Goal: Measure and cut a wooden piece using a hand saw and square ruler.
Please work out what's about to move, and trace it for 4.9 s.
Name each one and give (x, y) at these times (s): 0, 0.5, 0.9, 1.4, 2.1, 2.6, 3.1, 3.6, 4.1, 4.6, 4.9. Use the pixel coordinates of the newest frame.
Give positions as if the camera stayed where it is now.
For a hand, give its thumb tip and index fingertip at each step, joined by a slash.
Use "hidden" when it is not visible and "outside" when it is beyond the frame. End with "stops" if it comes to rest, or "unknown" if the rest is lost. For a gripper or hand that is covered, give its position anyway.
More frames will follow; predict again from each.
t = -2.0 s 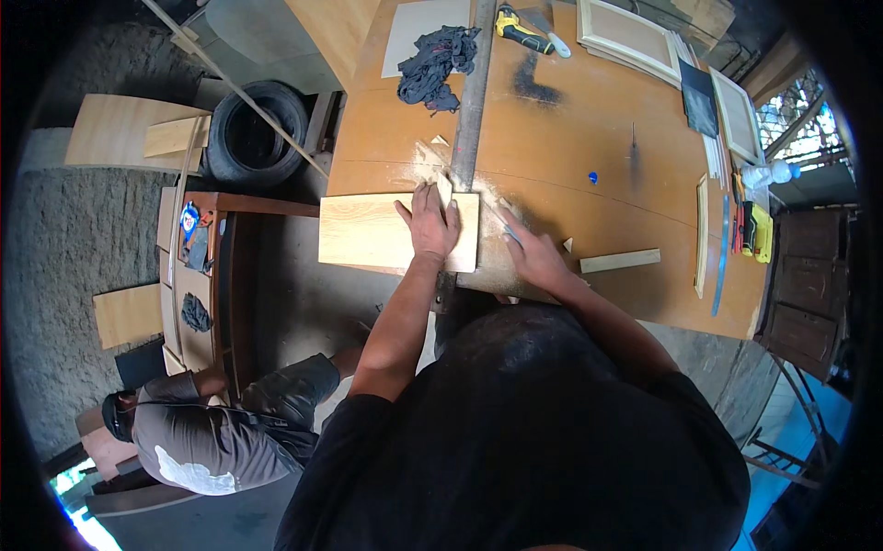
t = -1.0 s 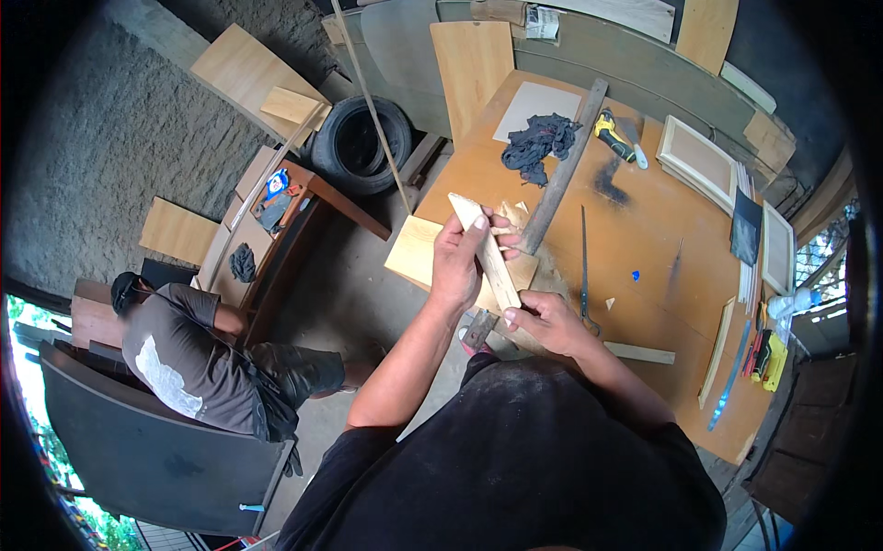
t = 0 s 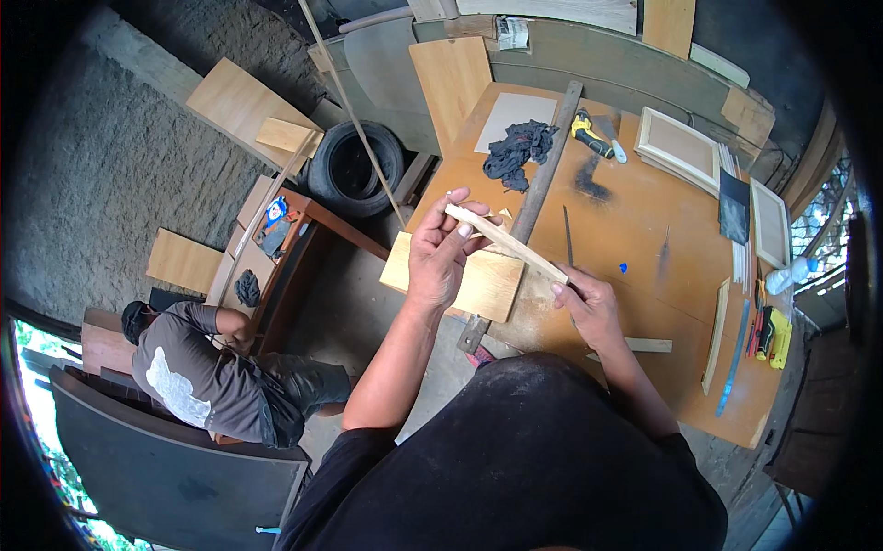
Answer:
short mitered wooden strip: (508, 242) (497, 263) (502, 270) (500, 256) (489, 274) (524, 278) (708, 318) stops
pale wooden strip: (644, 346) (644, 346) (644, 346) (644, 346) (644, 346) (644, 346) (644, 346) (625, 349) (548, 297) (479, 305) (473, 296)
left hand: (466, 223)/(465, 187) (467, 213)/(479, 197) (476, 218)/(490, 211) (471, 216)/(471, 202) (454, 213)/(465, 210) (428, 253)/(434, 255) (450, 283)/(457, 284) (457, 288)/(463, 288) (498, 300)/(504, 304) (455, 304)/(461, 302) (452, 288)/(458, 281)
right hand: (553, 289)/(550, 268) (515, 326)/(522, 285) (502, 338)/(515, 281) (525, 301)/(522, 267) (523, 296)/(503, 282) (554, 298)/(550, 307) (699, 336)/(692, 337) (638, 361)/(641, 339) (557, 329)/(566, 321) (515, 318)/(518, 308) (517, 326)/(516, 317)

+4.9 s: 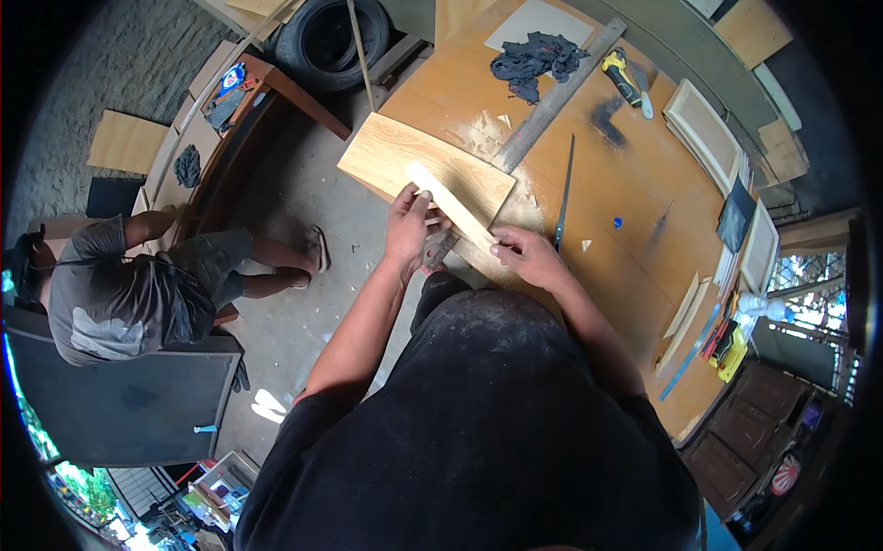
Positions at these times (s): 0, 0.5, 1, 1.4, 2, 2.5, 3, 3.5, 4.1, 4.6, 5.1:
pale wooden strip: (454, 211) (438, 198) (475, 158) (479, 165) (484, 163) stops
narrow hand saw: (566, 197) (566, 197) (567, 193) (546, 204) (503, 195) (490, 192) (501, 194) (492, 198) stops
left hand: (426, 193)/(433, 185) (430, 154)/(443, 147) (478, 167)/(471, 149) (485, 176)/(475, 153) (491, 181)/(485, 157) (490, 176)/(490, 154) stops
right hand: (491, 252)/(490, 240) (561, 252)/(579, 227) (554, 239)/(569, 208) (544, 240)/(551, 216) (509, 257)/(519, 226) (491, 263)/(505, 234) (499, 268)/(512, 240) (491, 274)/(502, 240) stops

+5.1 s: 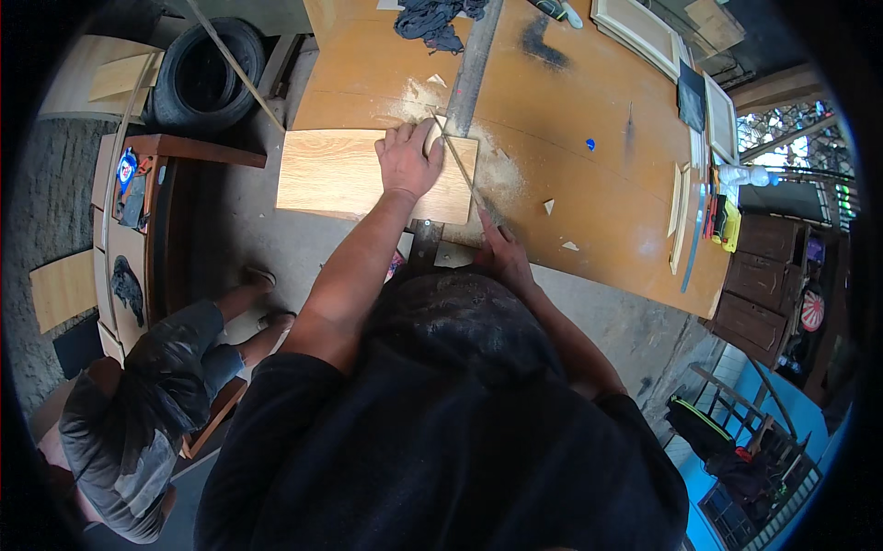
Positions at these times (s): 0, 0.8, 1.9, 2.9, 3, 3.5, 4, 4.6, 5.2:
narrow hand saw: (464, 171) (464, 168) (466, 158) (465, 162) (449, 134) (452, 141) (457, 158) (443, 131) (447, 138)
right hand: (484, 244)/(481, 208) (483, 237)/(482, 201) (495, 233)/(489, 197) (493, 230)/(485, 197) (484, 213)/(475, 180) (478, 216)/(472, 182) (483, 228)/(478, 193) (469, 196)/(462, 161) (476, 207)/(470, 173)

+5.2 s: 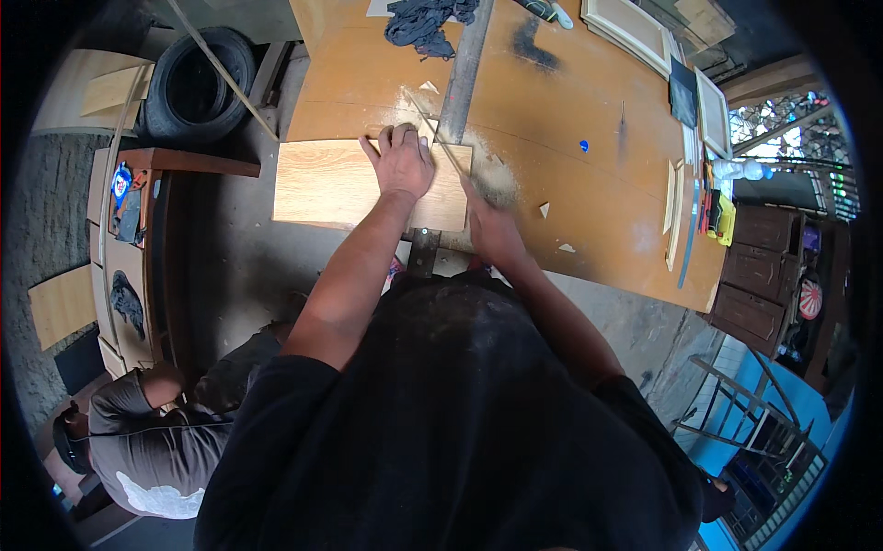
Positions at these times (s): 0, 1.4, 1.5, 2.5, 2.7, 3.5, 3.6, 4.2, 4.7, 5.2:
pale wooden strip: (426, 132) (429, 132) (431, 132) (425, 126) (430, 128) (436, 139) (437, 138) (435, 140) (443, 128) (447, 129)
narrow hand saw: (441, 145) (460, 168) (463, 173) (442, 139) (439, 134) (464, 176) (459, 164) (440, 138) (452, 130) (455, 130)
left hand: (423, 141)/(412, 131) (424, 140)/(414, 130) (425, 140)/(415, 130) (422, 134)/(411, 130) (427, 139)/(416, 132) (434, 151)/(423, 136) (435, 151)/(424, 136) (435, 148)/(423, 134) (437, 138)/(425, 131) (447, 141)/(426, 134)
right hand: (472, 213)/(465, 179) (484, 225)/(478, 195) (489, 232)/(482, 201) (478, 207)/(470, 176) (470, 192)/(462, 160) (494, 237)/(490, 205) (487, 224)/(483, 191) (472, 202)/(466, 169) (474, 187)/(469, 152) (480, 192)/(476, 157)

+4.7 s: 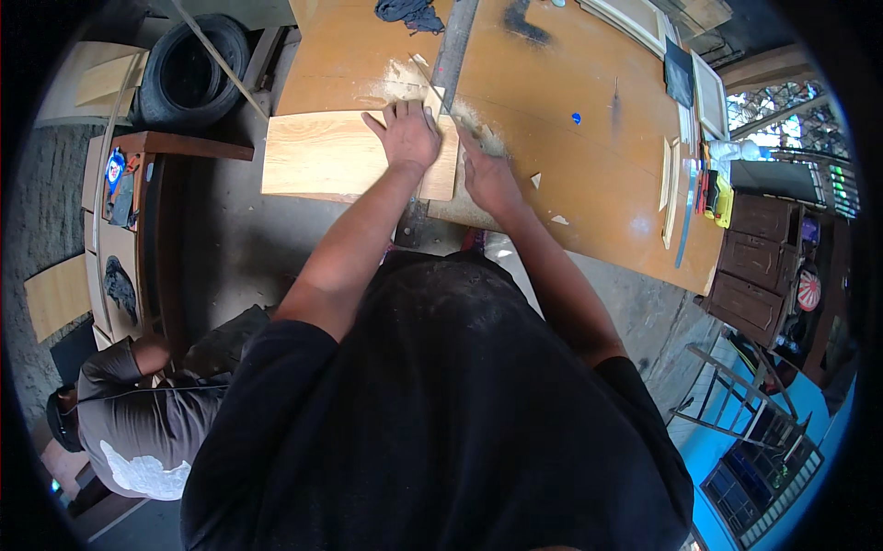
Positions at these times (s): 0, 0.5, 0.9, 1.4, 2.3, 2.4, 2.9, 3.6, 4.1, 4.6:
pale wooden strip: (433, 103) (437, 103) (432, 105) (427, 108) (419, 114) (419, 116) (423, 117) (415, 110) stops
narrow hand saw: (441, 103) (444, 103) (444, 106) (435, 102) (425, 111) (425, 109) (433, 116) (441, 132) stops
left hand: (427, 112)/(416, 107) (437, 115)/(416, 109) (439, 119)/(417, 111) (434, 125)/(412, 110) (427, 131)/(403, 108) (426, 131)/(404, 108) (428, 133)/(408, 111) (422, 126)/(401, 108) stops
right hand: (464, 159)/(459, 124) (470, 164)/(466, 129) (471, 163)/(466, 126) (468, 166)/(459, 128) (458, 171)/(450, 135) (458, 171)/(450, 135) (473, 184)/(462, 152) (481, 200)/(472, 168) (481, 202)/(473, 169) (482, 193)/(470, 161)

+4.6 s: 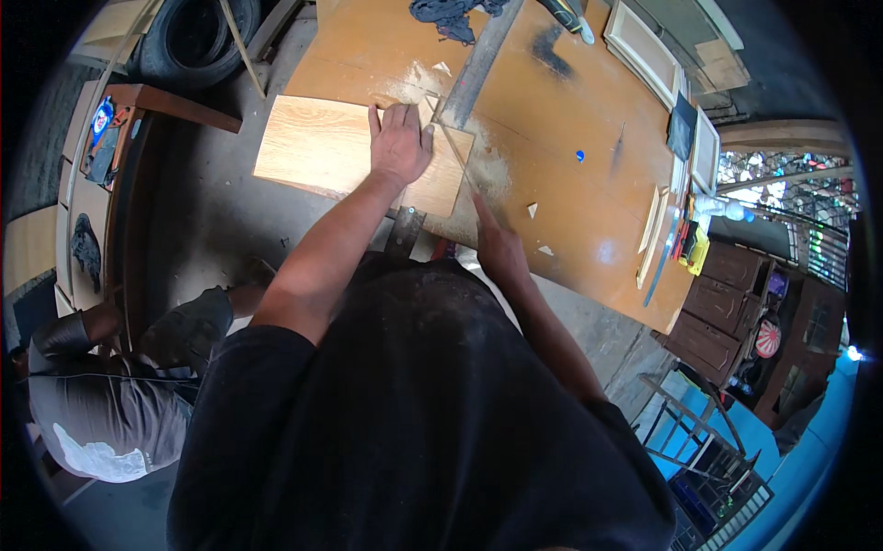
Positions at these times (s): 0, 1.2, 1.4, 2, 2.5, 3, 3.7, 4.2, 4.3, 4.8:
pale wooden strip: (426, 112) (432, 114) (435, 115) (430, 115) (432, 116) (433, 117) (431, 113) (431, 113) (440, 114) (444, 117)
narrow hand saw: (454, 149) (457, 163) (438, 106) (438, 115) (441, 118) (445, 123) (443, 122) (445, 124) (442, 103) (445, 103)
right hand: (479, 213)/(475, 181) (480, 234)/(480, 197) (465, 179)/(461, 142) (471, 188)/(461, 150) (473, 190)/(468, 159) (479, 202)/(471, 167) (481, 195)/(472, 162) (480, 193)/(473, 159) (470, 168)/(464, 137) (465, 167)/(463, 138)

